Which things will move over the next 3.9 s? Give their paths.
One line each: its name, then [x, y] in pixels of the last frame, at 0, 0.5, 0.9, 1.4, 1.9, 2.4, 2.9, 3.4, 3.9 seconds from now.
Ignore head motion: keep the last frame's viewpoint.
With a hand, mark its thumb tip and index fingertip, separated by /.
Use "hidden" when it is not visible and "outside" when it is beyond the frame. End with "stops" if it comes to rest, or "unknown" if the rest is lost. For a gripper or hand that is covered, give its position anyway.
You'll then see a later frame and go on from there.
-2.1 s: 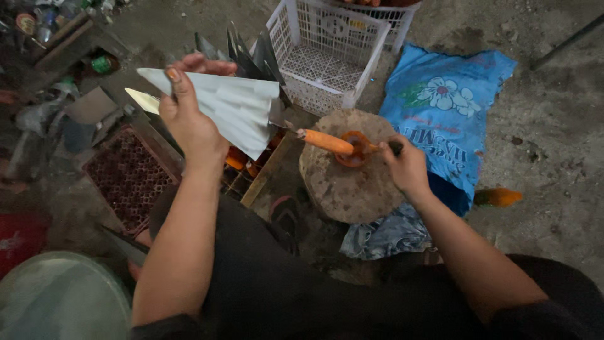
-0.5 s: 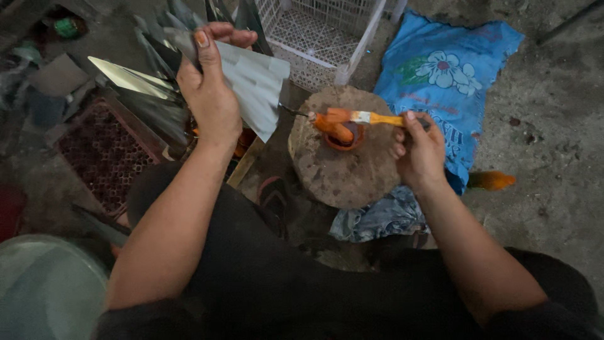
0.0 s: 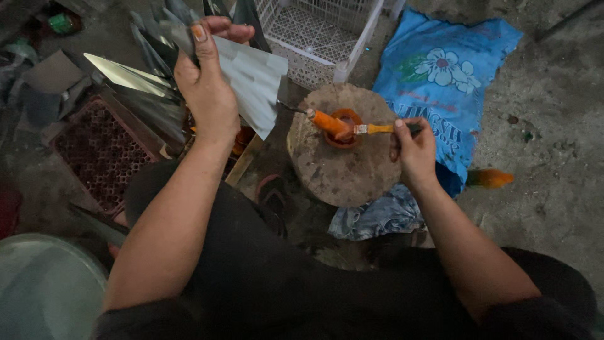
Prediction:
pointed steel trowel with wooden handle: [257, 87] [256, 89] [257, 93] [266, 100] [270, 98] [259, 95] [267, 84] [275, 75] [290, 73]
yellow-handled paintbrush: [377, 128] [372, 135] [369, 123] [368, 114] [375, 119] [364, 136] [360, 134] [367, 115] [368, 118]
left hand: [199, 34]/[226, 26] [198, 36]/[226, 28] [197, 40]/[216, 22] [199, 40]/[217, 45] [198, 34]/[212, 44] [188, 34]/[198, 37] [204, 25]/[212, 42] [204, 15]/[215, 25] [230, 24]/[239, 47]
right hand: [398, 123]/[401, 125] [364, 134]/[377, 130] [381, 116]/[389, 120] [398, 117]/[398, 120] [402, 122]/[401, 126] [375, 134]/[385, 134] [369, 128]/[378, 124] [396, 111]/[398, 116] [395, 112]/[395, 115]

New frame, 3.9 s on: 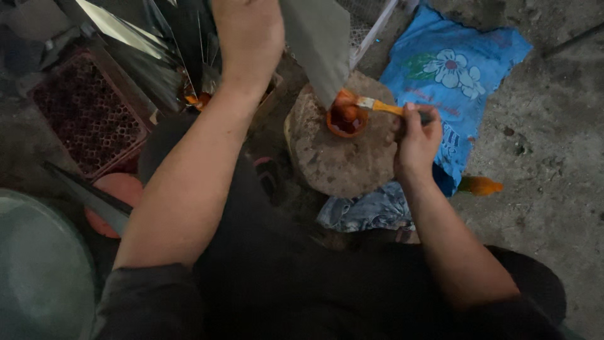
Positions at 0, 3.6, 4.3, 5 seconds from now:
pointed steel trowel with wooden handle: [319, 45] [316, 26] [317, 24] [314, 22]
left hand: outside/[269, 8] outside outside outside
right hand: [412, 104]/[412, 108] [405, 104]/[410, 110] [415, 105]/[416, 110] [400, 111]/[405, 115]

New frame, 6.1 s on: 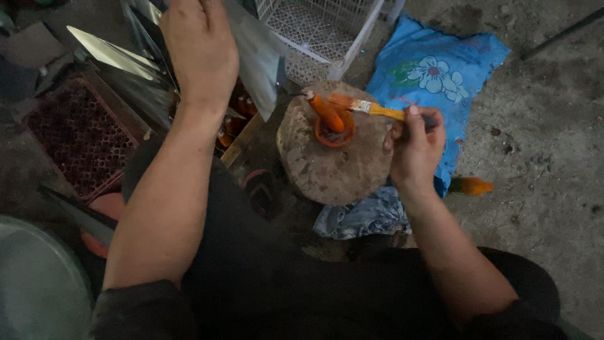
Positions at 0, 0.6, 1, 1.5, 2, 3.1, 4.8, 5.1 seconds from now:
pointed steel trowel with wooden handle: [260, 64] [254, 64] [261, 72] [272, 78] [270, 78] [289, 61] hidden [152, 97]
yellow-handled paintbrush: [380, 110] [370, 126] [354, 125] [370, 115] [364, 120] [367, 114] [361, 127] [368, 127]
left hand: outside/[213, 12] outside outside [217, 3]/outside [220, 2]/outside [222, 7]/[230, 9] unknown
right hand: [413, 109]/[414, 116] [385, 123]/[389, 127] [354, 132]/[364, 131] [396, 112]/[398, 117] [387, 120]/[388, 124] [394, 121]/[395, 123] [423, 119]/[407, 121] [436, 115]/[413, 121]

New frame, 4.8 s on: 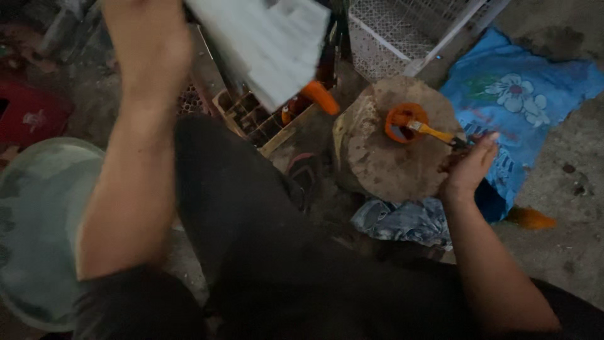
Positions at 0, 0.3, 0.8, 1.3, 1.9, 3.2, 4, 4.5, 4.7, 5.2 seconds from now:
pointed steel trowel with wooden handle: hidden [232, 65] [260, 74] [262, 71] [265, 79] [265, 79] hidden hidden hidden hidden
right hand: [498, 136]/[477, 135] [515, 135]/[483, 137] [525, 135]/[493, 136] [547, 135]/[519, 133] [551, 128]/[539, 136] [440, 144]/[444, 148] [456, 173]/[459, 177] [463, 176]/[467, 180] [450, 183]/[453, 188] [448, 198]/[451, 203]

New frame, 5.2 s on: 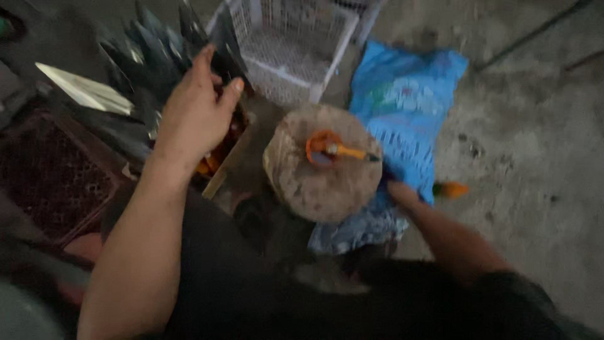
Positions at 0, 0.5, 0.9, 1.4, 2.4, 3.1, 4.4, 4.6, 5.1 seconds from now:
yellow-handled paintbrush: [347, 151] [347, 151] [347, 151] [347, 151] [354, 151] [363, 141] [349, 142] [356, 149] [354, 153]
pointed steel trowel with wooden handle: hidden hidden hidden [525, 170] [225, 99] [237, 108] [250, 108] [252, 113] [256, 125]
left hand: [238, 85]/[206, 46] [250, 94]/[227, 62] [260, 96]/[238, 65] [263, 79]/[257, 57] [81, 23]/[140, 26] [159, 45]/[199, 45] [192, 48]/[223, 55] [189, 46]/[219, 59] [201, 56]/[211, 65]
right hand: [383, 194]/[387, 197] [377, 207]/[382, 205] [400, 231]/[392, 236] [445, 248]/[472, 230] [366, 157]/[379, 149] [375, 137]/[377, 139] [375, 141]/[372, 140] [371, 145]/[372, 145] [352, 151]/[361, 147]

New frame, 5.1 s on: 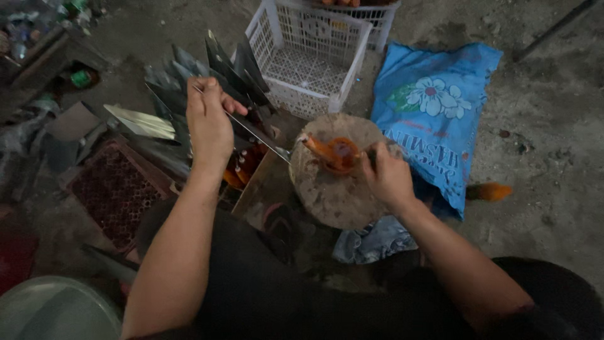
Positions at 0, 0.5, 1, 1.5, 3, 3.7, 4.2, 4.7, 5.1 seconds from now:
yellow-handled paintbrush: [363, 156] [360, 141] [363, 154] [359, 156] [358, 144] [354, 151] [364, 139] [363, 145] [361, 152]
pointed steel trowel with wooden handle: [261, 137] [264, 133] [265, 132] [268, 130] [281, 118] [282, 108] stops
left hand: [207, 81]/[218, 88] [214, 86]/[218, 98] [215, 85]/[218, 98] [219, 83]/[214, 99] [226, 74]/[236, 62] [233, 71]/[240, 67] [232, 64]/[234, 69] [240, 66]/[239, 71] [245, 71]/[237, 76]
right hand: [363, 154]/[372, 150] [384, 137]/[382, 138] [382, 148]/[383, 148] [373, 152]/[379, 152] [384, 144]/[382, 143] [357, 153]/[368, 149] [395, 132]/[391, 132] [390, 139]/[387, 139] [382, 145]/[382, 145]

